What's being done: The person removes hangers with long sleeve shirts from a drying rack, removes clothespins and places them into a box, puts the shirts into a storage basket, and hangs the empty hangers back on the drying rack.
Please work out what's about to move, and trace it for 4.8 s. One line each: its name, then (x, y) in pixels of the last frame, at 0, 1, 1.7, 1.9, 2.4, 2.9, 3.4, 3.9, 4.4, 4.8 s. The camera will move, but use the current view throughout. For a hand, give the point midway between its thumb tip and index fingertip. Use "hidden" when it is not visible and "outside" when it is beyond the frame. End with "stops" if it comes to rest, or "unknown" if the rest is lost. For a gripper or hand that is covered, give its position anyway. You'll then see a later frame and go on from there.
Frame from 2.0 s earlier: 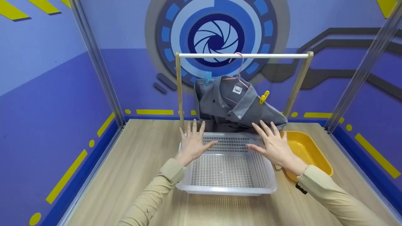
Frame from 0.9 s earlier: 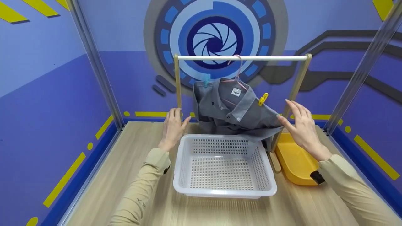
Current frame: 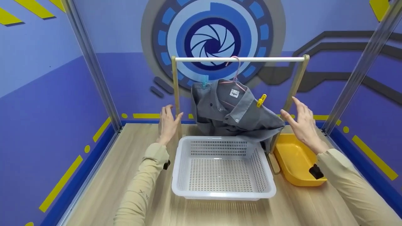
pink hanger: (235, 80) (235, 80) (235, 80) (235, 80) (235, 80) (234, 80) (234, 80) (234, 79) (242, 70) (243, 71)
yellow clothespin: (261, 100) (261, 100) (261, 100) (261, 100) (261, 100) (260, 102) (260, 102) (262, 100) (271, 94) (274, 95)
blue clothespin: (205, 81) (205, 81) (205, 81) (205, 81) (205, 81) (204, 80) (204, 81) (202, 82) (206, 72) (204, 74)
right hand: (290, 107) (277, 112) (273, 115) (272, 115) (270, 115) (267, 116) (268, 118) (271, 115) (280, 111) (284, 112)

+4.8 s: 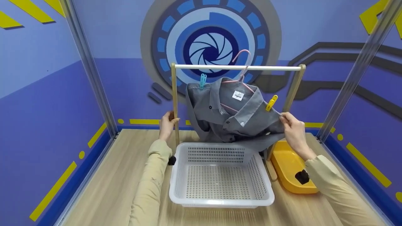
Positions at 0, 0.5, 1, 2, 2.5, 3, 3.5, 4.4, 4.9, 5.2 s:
gray long sleeve shirt: (233, 117) (234, 117) (238, 115) (235, 126) (239, 136) (238, 151) (235, 158) (232, 161) stops
pink hanger: (241, 78) (244, 81) (254, 76) (248, 91) (250, 104) (241, 122) (236, 135) (232, 144) (233, 143) (233, 140)
yellow clothespin: (271, 103) (276, 106) (287, 105) (284, 118) (287, 128) (279, 139) (274, 149) (268, 156) stops
blue clothespin: (203, 81) (202, 85) (207, 79) (199, 96) (199, 111) (194, 138) (193, 157) (192, 163) (193, 162) (193, 157)
left hand: (181, 118) (181, 117) (181, 118) (181, 118) (179, 118) (181, 118) (181, 118) (179, 118) (178, 120) (186, 126)
right hand: (282, 119) (286, 123) (296, 123) (294, 135) (297, 145) (292, 153) (287, 162) (281, 168) stops

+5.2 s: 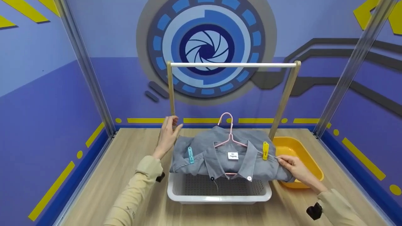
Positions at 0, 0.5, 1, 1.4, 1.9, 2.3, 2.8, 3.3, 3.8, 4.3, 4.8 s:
yellow clothespin: (266, 151) (267, 148) (267, 147) (266, 146) (264, 147) (264, 147) (264, 149) (263, 150) (263, 152) (265, 150) (276, 147)
blue clothespin: (191, 155) (192, 148) (193, 146) (194, 146) (192, 146) stops
left hand: (183, 124) (190, 137) (191, 147) (194, 154) (192, 154) stops
right hand: (278, 162) (278, 161) (279, 160) (278, 159) (276, 161) (276, 155) (269, 147) (264, 146) (263, 148) (266, 145) (278, 141)

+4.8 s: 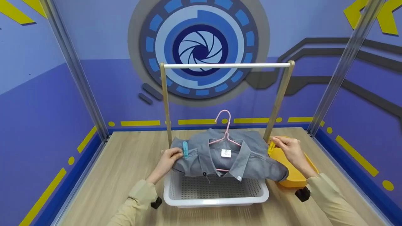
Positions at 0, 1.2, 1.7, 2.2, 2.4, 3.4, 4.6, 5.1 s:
yellow clothespin: (271, 147) (288, 152) (289, 156) (290, 161) (290, 162) hidden hidden hidden
right hand: (273, 140) (285, 153) (286, 157) (288, 163) (289, 165) (287, 168) (273, 144) (258, 145)

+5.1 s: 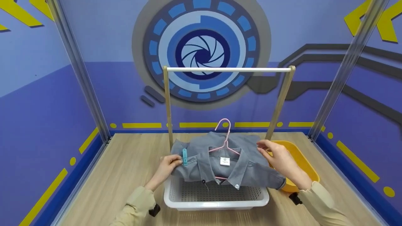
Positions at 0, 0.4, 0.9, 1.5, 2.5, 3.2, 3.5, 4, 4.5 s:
gray long sleeve shirt: (225, 161) (225, 161) (221, 162) (238, 156) stops
blue clothespin: (185, 157) (185, 156) (185, 157) (185, 156) (185, 159) (186, 158) (187, 158) (192, 150) (194, 148)
right hand: (258, 150) (244, 152) (224, 156) (196, 157) (185, 153) (184, 154) (185, 151) (189, 145) (191, 146)

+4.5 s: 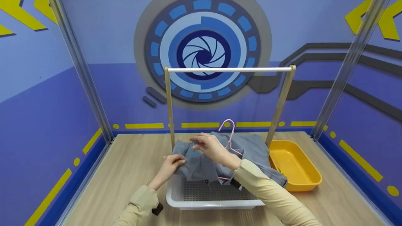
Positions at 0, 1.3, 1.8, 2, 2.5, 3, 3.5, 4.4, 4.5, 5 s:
gray long sleeve shirt: (241, 155) (227, 161) stops
blue clothespin: (195, 148) (229, 131) (251, 130) (260, 132) (271, 136) (277, 142) (284, 153) (288, 172) (288, 173) (290, 170)
right hand: (193, 146) (233, 132) (254, 127) (261, 129) (272, 138) (277, 144) (283, 155) (285, 170) (284, 170) (283, 163)

